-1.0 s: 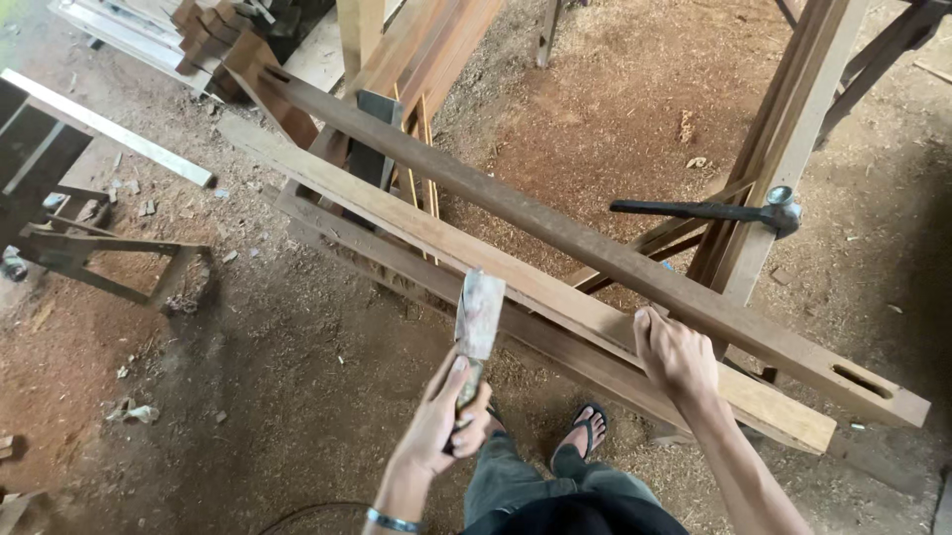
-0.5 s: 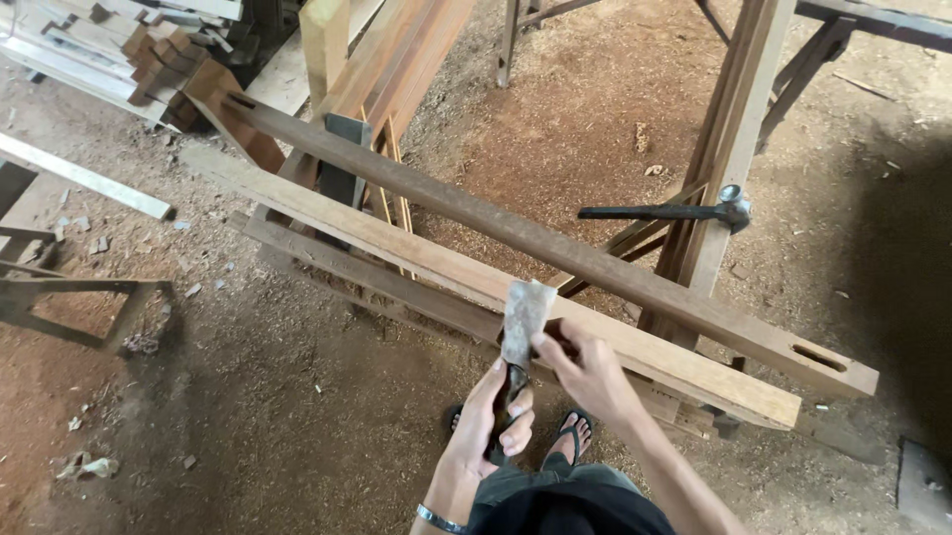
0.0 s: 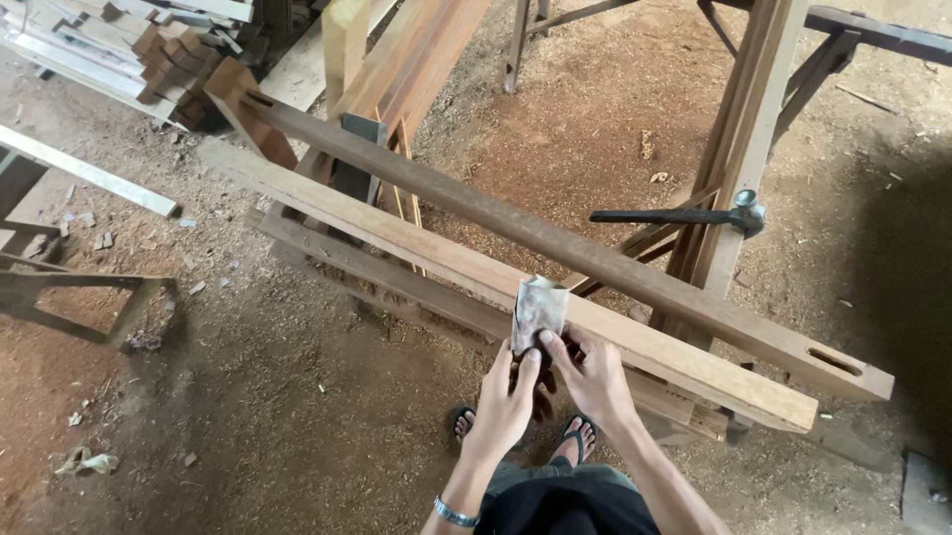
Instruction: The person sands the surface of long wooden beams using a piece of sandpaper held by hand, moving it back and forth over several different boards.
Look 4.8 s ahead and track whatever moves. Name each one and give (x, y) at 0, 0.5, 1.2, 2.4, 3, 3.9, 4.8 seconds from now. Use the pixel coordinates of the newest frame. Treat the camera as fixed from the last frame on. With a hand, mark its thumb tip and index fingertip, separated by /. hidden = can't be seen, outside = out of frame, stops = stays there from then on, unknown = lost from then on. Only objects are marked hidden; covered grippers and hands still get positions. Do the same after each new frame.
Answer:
dark-handled scraper with sandpaper on its blade: (535, 331) (560, 301) (521, 282) (476, 255) (495, 266) (441, 223) (377, 210)
left hand: (542, 357)/(539, 336) (534, 353)/(549, 297) (483, 274)/(481, 334) (489, 273)/(498, 299) (501, 298)/(504, 271) (440, 250)/(448, 298) (401, 240)/(422, 269)
right hand: (549, 334)/(551, 330) (575, 311)/(569, 318) (632, 295)/(633, 292) (632, 294)/(635, 296) (635, 290)/(640, 294) (643, 289)/(647, 293) (633, 292)/(633, 296)

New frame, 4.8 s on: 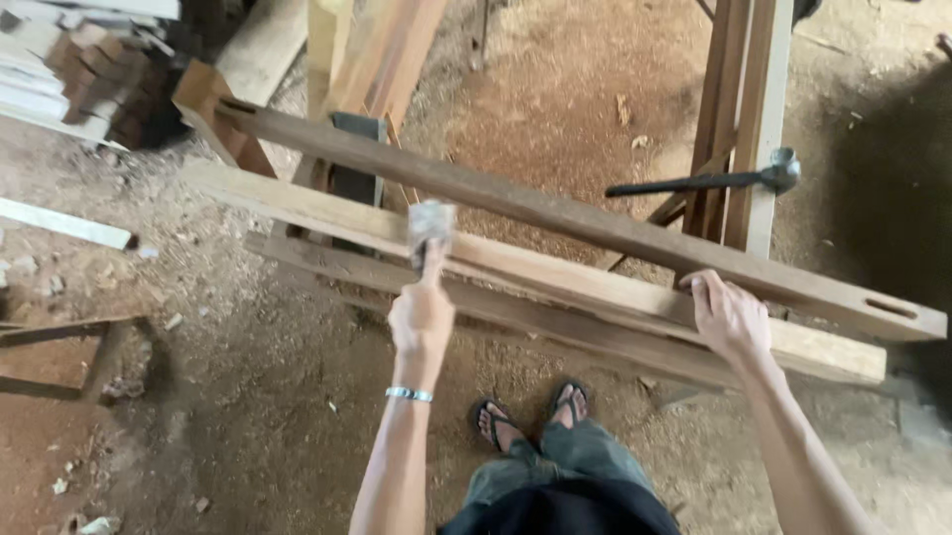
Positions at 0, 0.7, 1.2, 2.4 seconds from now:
dark-handled scraper with sandpaper on its blade: (428, 242) (589, 282) (488, 247) (515, 306)
left hand: (461, 272)/(487, 298) (576, 311)/(567, 277) (516, 301)/(495, 281) (502, 318)/(518, 311)
right hand: (696, 283)/(691, 286) (701, 275)/(703, 277) (705, 274)/(702, 277) (520, 299)/(527, 288)

